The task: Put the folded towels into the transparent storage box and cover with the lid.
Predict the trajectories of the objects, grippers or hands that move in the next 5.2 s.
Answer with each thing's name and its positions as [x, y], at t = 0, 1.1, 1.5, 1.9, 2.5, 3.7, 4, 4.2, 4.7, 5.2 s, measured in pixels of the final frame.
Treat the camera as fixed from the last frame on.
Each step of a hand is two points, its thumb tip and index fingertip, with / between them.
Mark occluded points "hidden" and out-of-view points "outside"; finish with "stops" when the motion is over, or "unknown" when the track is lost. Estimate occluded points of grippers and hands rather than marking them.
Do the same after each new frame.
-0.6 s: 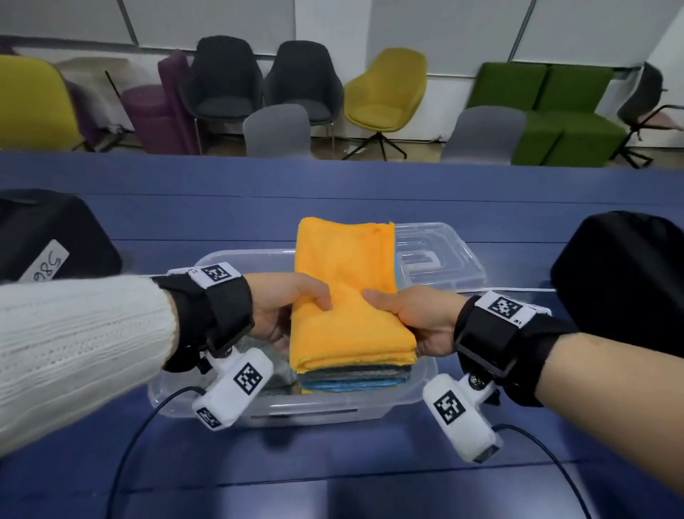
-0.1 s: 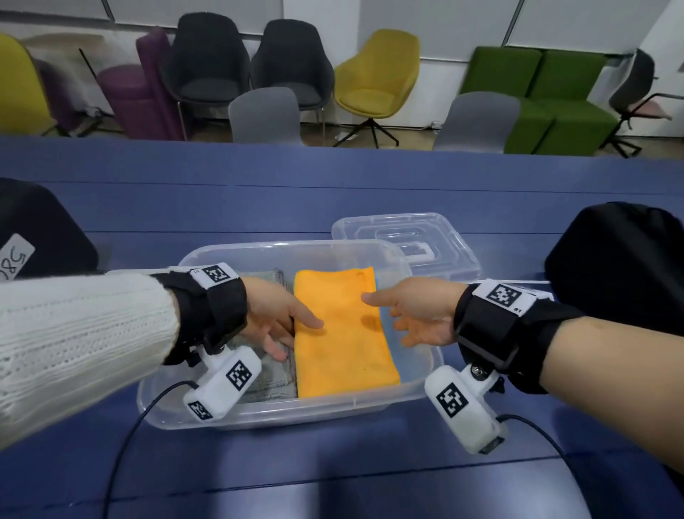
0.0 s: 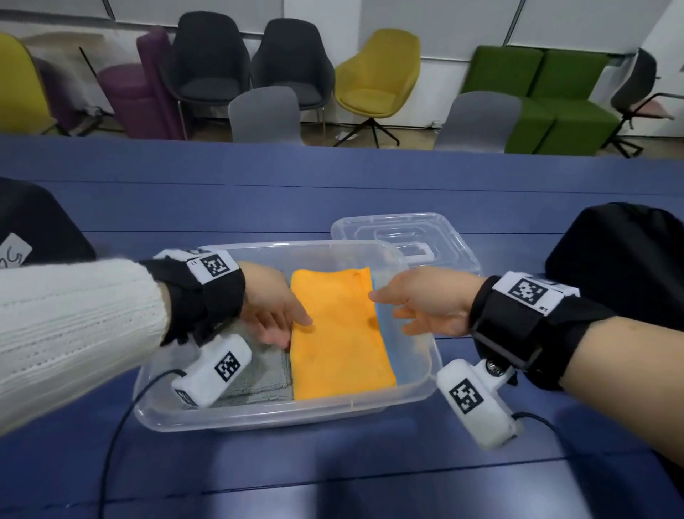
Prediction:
transparent plastic box lid: [406, 246] [406, 246] [406, 246] [406, 246] [409, 176] [298, 305] [305, 303] stops
left hand: [312, 327]/[296, 331] [281, 360]/[267, 309] [286, 350]/[281, 312] [231, 306]/[217, 268] [192, 307]/[186, 295] [182, 315]/[177, 304] [203, 308]/[194, 316] [201, 317]/[192, 323] [185, 310]/[173, 282] [177, 312]/[197, 297]
right hand: [364, 296]/[372, 296] [423, 261]/[427, 272] [399, 290]/[400, 277] [410, 287]/[401, 280] [396, 252]/[397, 221] [381, 298]/[416, 270] [406, 292]/[427, 304] [405, 290]/[422, 309] [409, 291]/[425, 312] [408, 294]/[432, 315]

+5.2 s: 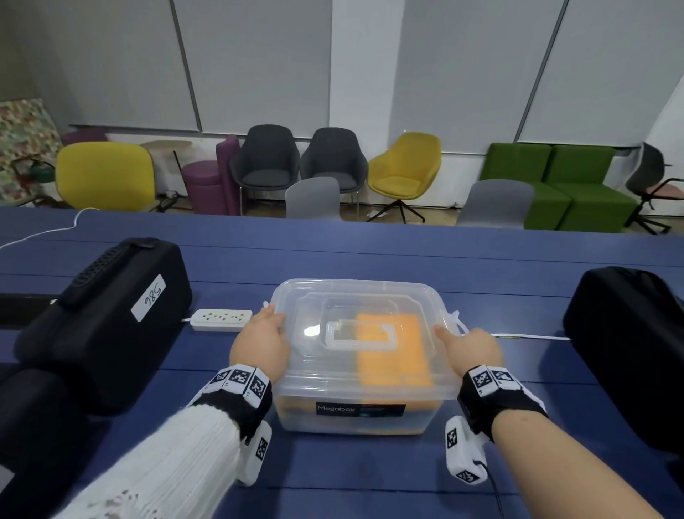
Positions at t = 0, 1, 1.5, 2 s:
left hand: [274, 326]/[284, 319] [278, 326]/[283, 312] [275, 331]/[265, 298] [273, 323]/[264, 315]
right hand: [437, 326]/[457, 346] [444, 321]/[461, 327] [443, 316]/[456, 329] [448, 317]/[449, 331]

